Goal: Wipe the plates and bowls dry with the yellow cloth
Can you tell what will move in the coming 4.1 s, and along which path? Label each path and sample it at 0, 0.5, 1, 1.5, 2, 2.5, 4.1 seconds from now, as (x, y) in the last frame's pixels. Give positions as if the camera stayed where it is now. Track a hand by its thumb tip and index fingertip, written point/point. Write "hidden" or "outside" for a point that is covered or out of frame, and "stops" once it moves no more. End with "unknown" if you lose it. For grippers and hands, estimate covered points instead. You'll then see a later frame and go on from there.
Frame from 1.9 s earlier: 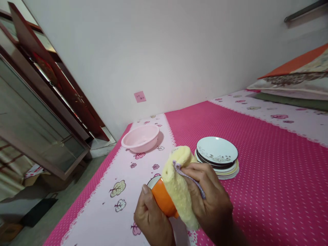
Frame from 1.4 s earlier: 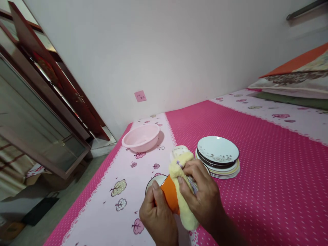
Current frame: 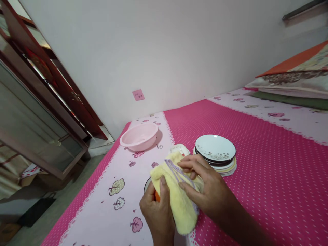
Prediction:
orange bowl with white inside: (157, 196) (163, 195) (164, 198) (165, 201) (167, 194) (181, 194) (173, 195)
yellow cloth: (178, 192) (185, 193) (175, 198) (183, 200) (197, 194) (212, 193) hidden
left hand: (162, 178)/(165, 197) (168, 178)/(166, 199) (162, 178)/(166, 202) (142, 181)/(159, 195) (142, 183)/(148, 183) (152, 176)/(164, 183) (152, 184)/(157, 184)
right hand: (185, 179)/(177, 170) (190, 173)/(184, 165) (169, 186)/(162, 170) (179, 176)/(173, 164) (191, 163)/(175, 159) (199, 163)/(188, 154) unknown

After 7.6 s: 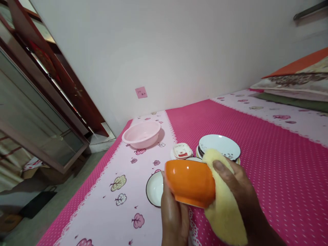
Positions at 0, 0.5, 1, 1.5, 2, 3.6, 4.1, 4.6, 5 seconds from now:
orange bowl with white inside: (190, 182) (182, 165) (177, 171) (185, 180) (174, 181) (159, 168) (181, 166) (188, 165) (191, 164)
yellow cloth: (225, 202) (193, 188) (205, 181) (220, 178) hidden (276, 154) (302, 152) (311, 151) (309, 152)
left hand: (168, 169)/(180, 165) (168, 169)/(182, 164) (162, 180)/(170, 166) (159, 190)/(162, 173) (150, 196)/(153, 181) (147, 178)/(145, 163) (168, 170)/(164, 157) unknown
right hand: (210, 160)/(200, 162) (186, 181)/(187, 179) (200, 169)/(197, 152) (217, 157)/(208, 147) unknown

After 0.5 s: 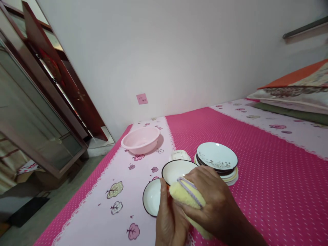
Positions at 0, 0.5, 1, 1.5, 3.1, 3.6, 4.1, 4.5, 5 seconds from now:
orange bowl with white inside: (179, 174) (174, 179) (181, 188) (171, 189) (157, 175) (179, 174) (186, 173) (189, 172) (190, 175)
yellow cloth: (189, 197) (201, 190) (215, 188) hidden (267, 165) (290, 165) (299, 164) (297, 165) (283, 166)
left hand: (165, 177)/(179, 172) (159, 188)/(167, 174) (156, 198)/(159, 181) (147, 204)/(150, 189) (144, 185)/(143, 170) (166, 178)/(163, 165) unknown
right hand: (183, 190)/(183, 187) (196, 178)/(193, 161) (212, 166)/(204, 156) unknown

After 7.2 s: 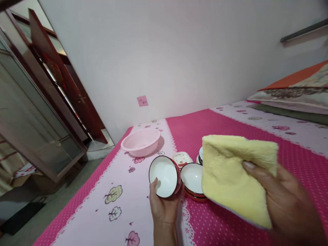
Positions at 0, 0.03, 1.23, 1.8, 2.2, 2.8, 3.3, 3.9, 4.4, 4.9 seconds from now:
yellow cloth: (237, 176) (232, 177) hidden hidden (211, 171) (192, 186) (178, 194) (176, 198) (184, 207) (186, 198)
red floral bowl with white inside: (165, 177) (164, 177) (169, 177) (180, 182) (185, 180) (181, 181) (173, 181) (169, 180) (164, 186) (167, 180)
left hand: (158, 176)/(163, 171) (157, 176)/(162, 171) (145, 179)/(154, 170) (158, 184)/(161, 174) (167, 184)/(170, 169) (170, 188)/(172, 174) (160, 188)/(165, 176) (153, 186)/(161, 175) (150, 193)/(157, 175) (154, 186)/(157, 169)

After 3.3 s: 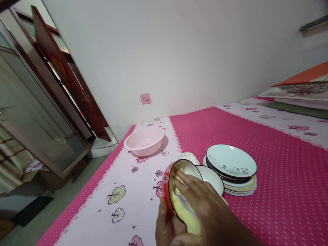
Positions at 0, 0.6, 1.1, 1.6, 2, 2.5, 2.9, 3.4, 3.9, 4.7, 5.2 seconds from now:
yellow cloth: (186, 203) (183, 207) (194, 219) (196, 210) (187, 216) (195, 204) (189, 207) (176, 216) (187, 210) (180, 215) (199, 208)
red floral bowl with white inside: (179, 187) (174, 184) (169, 192) (172, 186) (167, 188) (173, 187) (169, 185) (164, 187) (165, 189) (165, 187) (174, 190)
left hand: (165, 195)/(171, 182) (158, 192)/(166, 179) (154, 201)/(162, 181) (159, 194)/(161, 173) (155, 189)/(164, 178) (160, 193)/(154, 173) (156, 184)/(161, 172) (149, 185)/(160, 179) (153, 189)/(162, 181) (153, 183)/(164, 176) (159, 188)/(159, 174)
right hand: (173, 229)/(174, 182) (182, 208)/(168, 201) (179, 223)/(166, 201) (175, 214)/(169, 203) (176, 217)/(165, 202) (175, 215)/(168, 194) (175, 212)/(167, 198) (174, 219)/(162, 208) (174, 219)/(167, 193) (179, 223)/(164, 201) (180, 209)/(171, 193)

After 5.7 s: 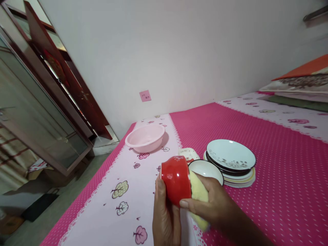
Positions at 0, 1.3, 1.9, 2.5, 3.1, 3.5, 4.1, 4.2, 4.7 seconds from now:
yellow cloth: (199, 195) (200, 171) (172, 190) (179, 192) (201, 198) (192, 196) (181, 194) (186, 195) (192, 205)
red floral bowl with white inside: (176, 180) (161, 193) hidden hidden (170, 203) (174, 205) (177, 210) (177, 211) (179, 216)
left hand: (160, 177)/(163, 168) (136, 183)/(146, 185) (166, 189)/(169, 198) (161, 185)/(171, 211) (142, 183)/(149, 193) (144, 187)/(153, 210) (165, 189)/(172, 213) (167, 190)/(172, 214) (165, 186)/(168, 215)
right hand: (180, 202)/(173, 185) (197, 169)/(191, 161) (168, 212)/(165, 182) (182, 198)/(177, 169) (193, 173)/(184, 157) unknown

